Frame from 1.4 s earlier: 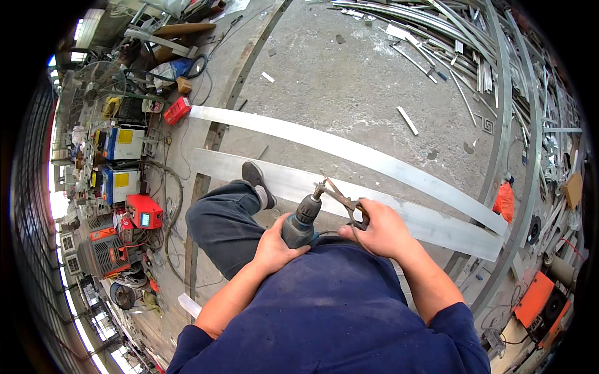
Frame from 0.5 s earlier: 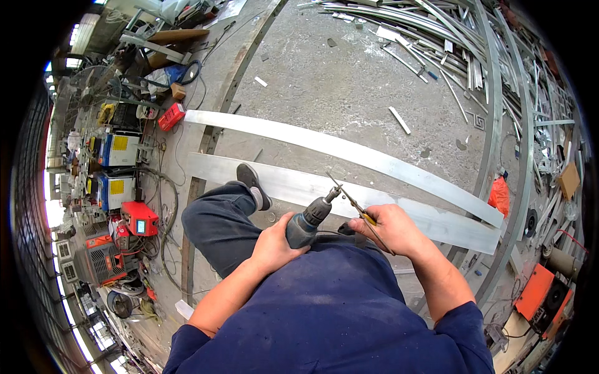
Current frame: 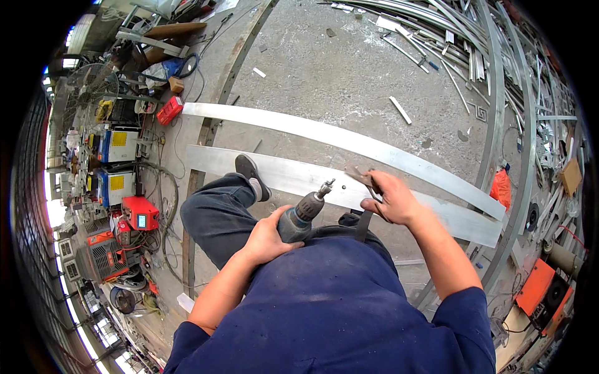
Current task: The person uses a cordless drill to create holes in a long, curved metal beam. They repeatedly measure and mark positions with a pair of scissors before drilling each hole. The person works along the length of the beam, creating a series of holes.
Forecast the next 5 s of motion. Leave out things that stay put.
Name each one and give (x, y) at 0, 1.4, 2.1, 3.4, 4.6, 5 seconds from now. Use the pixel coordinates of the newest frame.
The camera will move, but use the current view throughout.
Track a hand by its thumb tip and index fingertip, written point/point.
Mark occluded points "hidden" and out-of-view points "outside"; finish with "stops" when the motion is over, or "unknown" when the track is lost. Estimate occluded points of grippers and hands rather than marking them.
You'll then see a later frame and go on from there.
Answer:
blue and gray electric drill: (299, 219) (301, 220) (304, 219) (314, 213) (313, 220) (310, 225)
metal scissors with yellow-marked handle: (368, 182) (353, 200) (343, 208) (353, 206) (350, 212) (349, 213)
left hand: (302, 245)/(293, 207) (304, 244)/(292, 206) (312, 232)/(314, 214) (328, 224)/(322, 208) (322, 228)/(322, 214) (316, 224)/(321, 214)
right hand: (360, 204)/(365, 179) (343, 224)/(367, 214) (337, 233)/(356, 223) (349, 232)/(370, 205) (346, 232)/(370, 216) (347, 240)/(367, 223)

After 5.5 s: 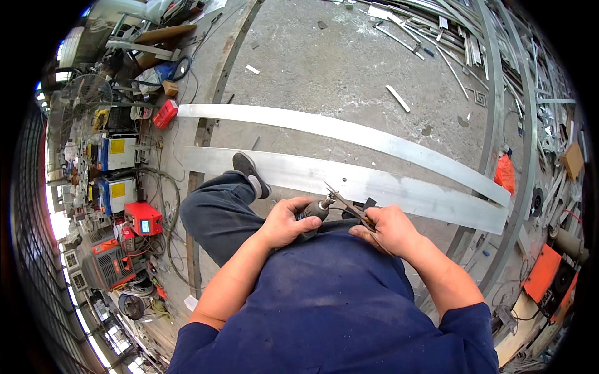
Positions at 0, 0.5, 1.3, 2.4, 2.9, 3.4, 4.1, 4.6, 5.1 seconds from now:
right hand: (350, 236)/(371, 222) (347, 225)/(374, 212) (347, 230)/(374, 216) (352, 223)/(380, 212) (349, 232)/(376, 215) (351, 232)/(375, 223) (350, 229)/(375, 219) (348, 224)/(373, 206) (349, 227)/(373, 214)

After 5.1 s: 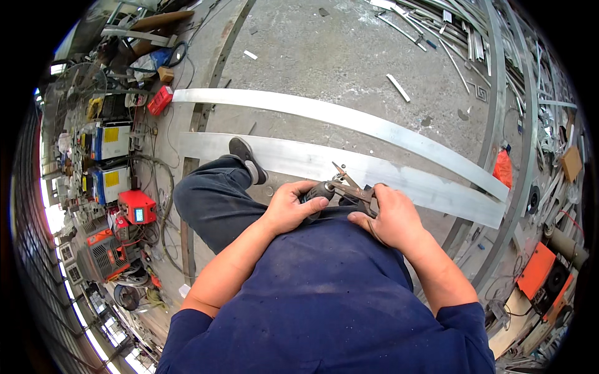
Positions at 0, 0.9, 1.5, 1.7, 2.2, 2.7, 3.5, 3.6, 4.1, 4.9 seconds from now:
blue and gray electric drill: (315, 194) (318, 199) (310, 202) (313, 207) (342, 183) (352, 187) (342, 181) (341, 181) (341, 182) (334, 170)
metal scissors with yellow-marked handle: (358, 193) (397, 177) (408, 143) (410, 140) (405, 141) stops
left hand: (327, 203)/(325, 191) (329, 214)/(324, 194) (295, 158)/(301, 171) (296, 162)/(307, 177) (332, 153)/(344, 165) (354, 172)/(358, 181) (342, 174)/(340, 185) (341, 174)/(341, 183) (341, 176)/(343, 182) (330, 155)/(340, 164)
right hand: (352, 214)/(377, 202) (385, 188)/(403, 192) (401, 152)/(414, 152) (399, 149)/(413, 151) (353, 209)/(357, 170) (366, 207)/(361, 176) (354, 201)/(346, 171) (354, 201)/(347, 171) (354, 202)/(348, 172) (346, 179)/(339, 157)

